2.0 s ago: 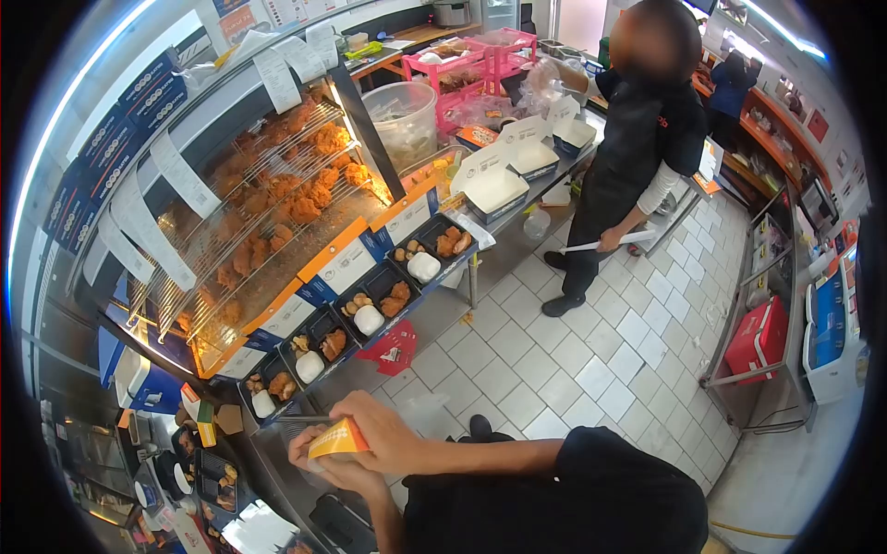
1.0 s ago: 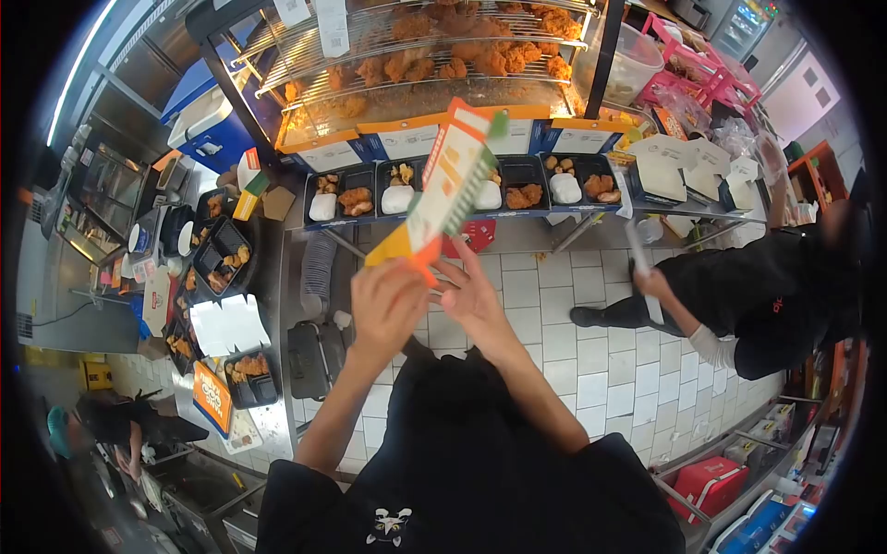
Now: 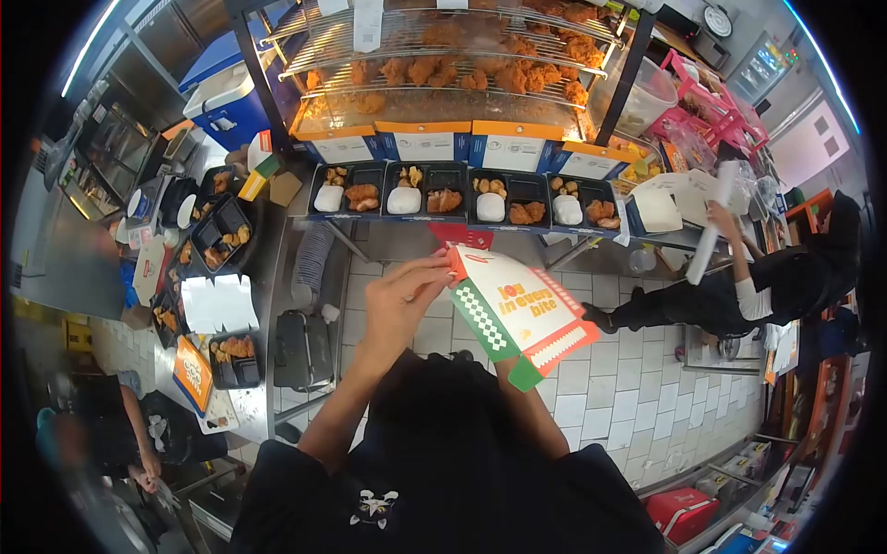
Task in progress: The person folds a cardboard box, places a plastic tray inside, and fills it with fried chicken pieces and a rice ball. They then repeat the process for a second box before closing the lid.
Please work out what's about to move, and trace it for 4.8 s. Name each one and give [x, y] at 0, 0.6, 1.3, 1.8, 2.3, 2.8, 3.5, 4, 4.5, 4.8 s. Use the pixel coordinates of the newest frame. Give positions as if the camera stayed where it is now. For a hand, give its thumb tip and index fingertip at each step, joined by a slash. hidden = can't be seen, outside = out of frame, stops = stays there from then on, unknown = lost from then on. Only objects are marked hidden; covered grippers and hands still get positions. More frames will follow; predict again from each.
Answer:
white paper clamshell box with orange and green print: [516, 310] [453, 280] [393, 302] [349, 302] [350, 282] [360, 245] [331, 278] [269, 320] [240, 334] [254, 332]
left hand: [440, 283]/[446, 267] [416, 266]/[402, 268] [408, 302]/[396, 289] [407, 308]/[397, 291] [384, 297]/[374, 275] [341, 264]/[341, 250] [276, 290]/[296, 292] [254, 307]/[247, 300] [214, 324]/[211, 321] [228, 321]/[222, 321]
right hand: [469, 303]/[493, 264] [477, 274]/[505, 239] [418, 267]/[412, 261] [398, 282]/[395, 272] [368, 263]/[379, 250] [386, 246]/[385, 239] [337, 231]/[344, 214] [241, 304]/[242, 294] [212, 311]/[215, 309] [231, 307]/[231, 305]

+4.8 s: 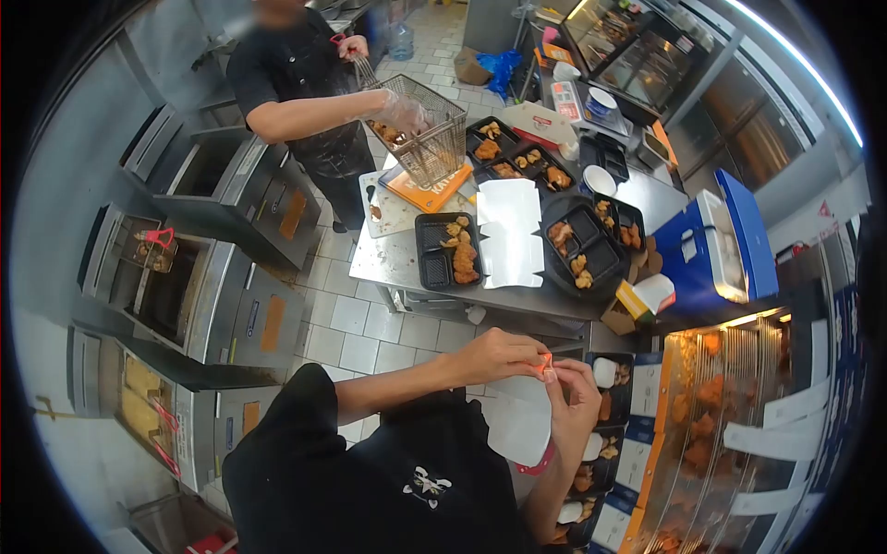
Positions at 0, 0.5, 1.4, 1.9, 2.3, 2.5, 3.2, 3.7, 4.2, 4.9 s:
white paper clamshell box with orange and green print: [524, 410] [525, 483] [522, 414] [554, 288] [554, 251] [557, 232] [511, 240] [496, 264] [513, 238] [505, 216]
left hand: [538, 376]/[538, 364] [542, 447]/[551, 437] [498, 368]/[500, 361] [520, 300]/[528, 284] [520, 256]/[529, 240] [527, 243]/[542, 220] [508, 188]/[524, 199] [517, 221]/[512, 236] [472, 222]/[488, 231] [456, 190]/[476, 200]
right hand: [551, 375]/[551, 371] [552, 447]/[551, 438] [542, 413]/[560, 409] [539, 296]/[549, 293] [530, 263]/[542, 252] [529, 253]/[542, 234] [496, 234]/[519, 222] [572, 233]/[551, 234] [573, 234]/[564, 228] [556, 217]/[545, 212]

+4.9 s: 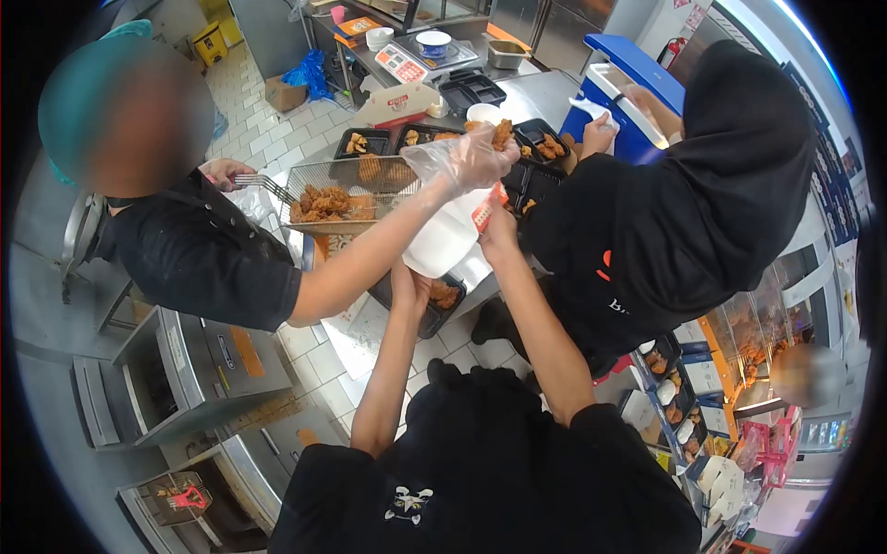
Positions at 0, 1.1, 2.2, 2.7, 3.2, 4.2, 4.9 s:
white paper clamshell box with orange and green print: [452, 229] [463, 209] [521, 412] [661, 500] [696, 545] hidden hidden
left hand: [392, 244]/[413, 234] [394, 240]/[408, 230] [483, 408]/[491, 398] [633, 463]/[625, 469] [557, 453]/[549, 457] [517, 518]/[510, 522] [505, 395]/[489, 390]
right hand: [497, 194]/[481, 194] [502, 192]/[486, 191] [545, 415]/[533, 403] [655, 516]/[651, 507] [691, 550]/[688, 547] [542, 514]/[542, 510] [549, 447]/[547, 444]

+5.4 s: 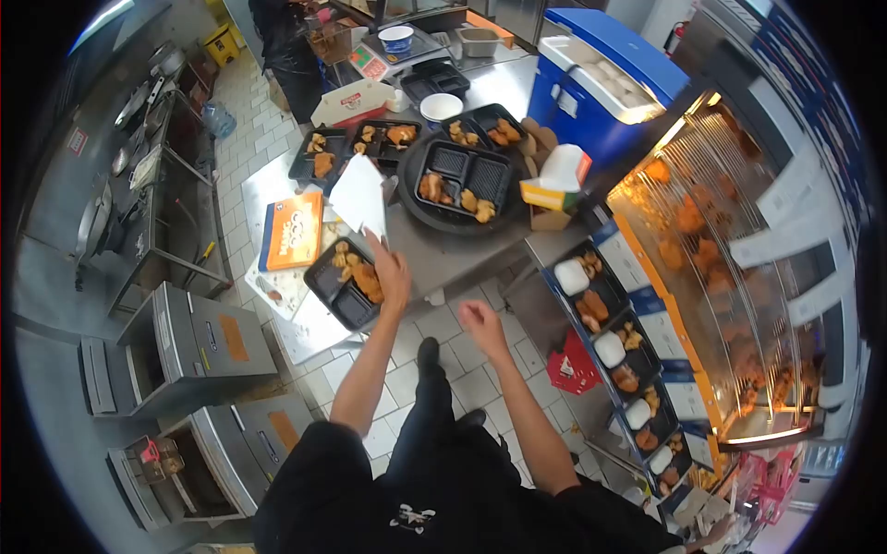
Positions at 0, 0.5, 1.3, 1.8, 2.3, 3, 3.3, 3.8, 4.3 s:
flat white unfolded box blank: [359, 197] [325, 219] [389, 196] stops
clear plastic glove: hidden [340, 192] [504, 200] [580, 174] [592, 163] [594, 65] hidden hidden hidden
left hand: [395, 255]/[371, 231] [349, 248]/[346, 244] [476, 203]/[484, 208] [564, 217]/[574, 199] [568, 156]/[589, 133] [574, 32]/[593, 33] [614, 101]/[626, 91] [605, 98]/[618, 94] [622, 81]/[631, 81]
right hand: [463, 310]/[462, 307] [340, 216]/[357, 199] [527, 215]/[520, 208] [581, 231]/[589, 224] [599, 227]/[603, 225] [593, 110]/[599, 110] [583, 154]/[583, 158] [596, 193]/[597, 195] [599, 176]/[595, 180]

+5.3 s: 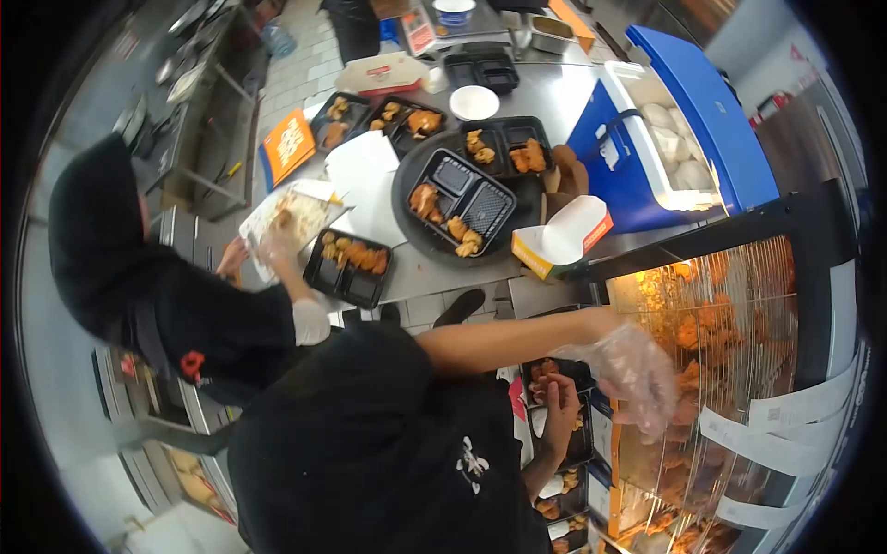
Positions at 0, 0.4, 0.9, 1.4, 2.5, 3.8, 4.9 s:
black plastic compartment tray with fried chicken: [348, 267] [348, 267] [354, 267] [378, 278] stops
orange and blue Mang Katsu cardboard box: [288, 147] [288, 147] [288, 147] [288, 147] [280, 147] [445, 237] [453, 305]
left hand: [663, 406]/[666, 399] [477, 362]/[479, 362] [359, 284]/[343, 277] [383, 291]/[372, 284] [351, 270]/[351, 269] [436, 311]/[397, 254] [397, 311]/[381, 311]
right hand: [553, 383]/[548, 380] [509, 396]/[505, 393] [460, 375]/[457, 374] [473, 367]/[472, 365] [297, 149]/[308, 131] [435, 346]/[438, 312] [498, 358]/[531, 324]

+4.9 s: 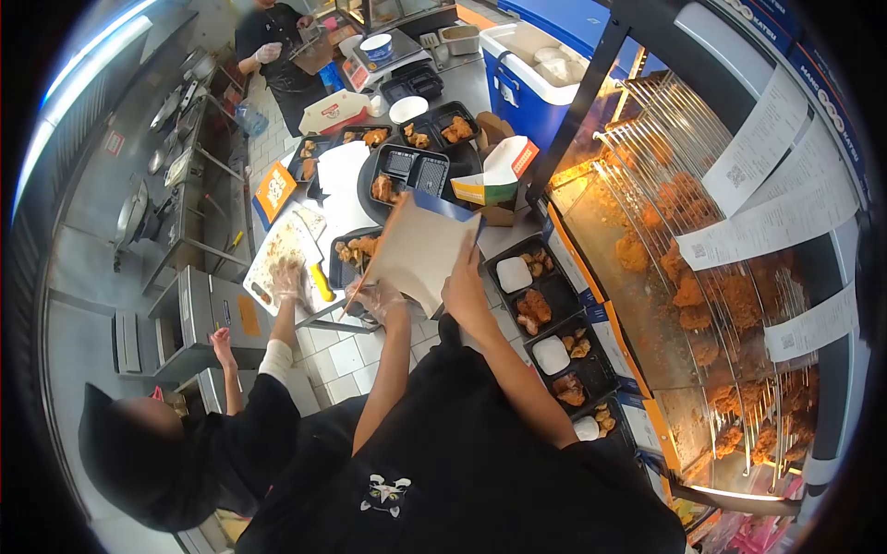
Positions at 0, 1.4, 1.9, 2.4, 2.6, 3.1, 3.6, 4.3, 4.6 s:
black plastic compartment tray with fried chicken: [358, 258] [358, 258] [358, 258] [358, 258] [347, 265] [294, 271] [337, 262] [349, 261] [348, 264]
orange and blue Mang Katsu cardboard box: [416, 252] [233, 308] [268, 284] [288, 261] [289, 262] [334, 259] [362, 254] [349, 248] [347, 247]
left hand: [370, 268]/[360, 276] [217, 339]/[215, 330] [238, 302]/[236, 290] [252, 269]/[250, 257] [255, 268]/[252, 258] [296, 257]/[300, 249] [334, 258]/[335, 245] [315, 276]/[322, 254] [325, 289]/[318, 249]
right hand: [456, 275]/[473, 234] [395, 274]/[407, 267] [386, 261]/[401, 253] [359, 270]/[367, 268] [352, 275]/[357, 272] [302, 281]/[309, 279] [340, 269]/[347, 265] [350, 261]/[359, 258] [350, 261]/[360, 257]

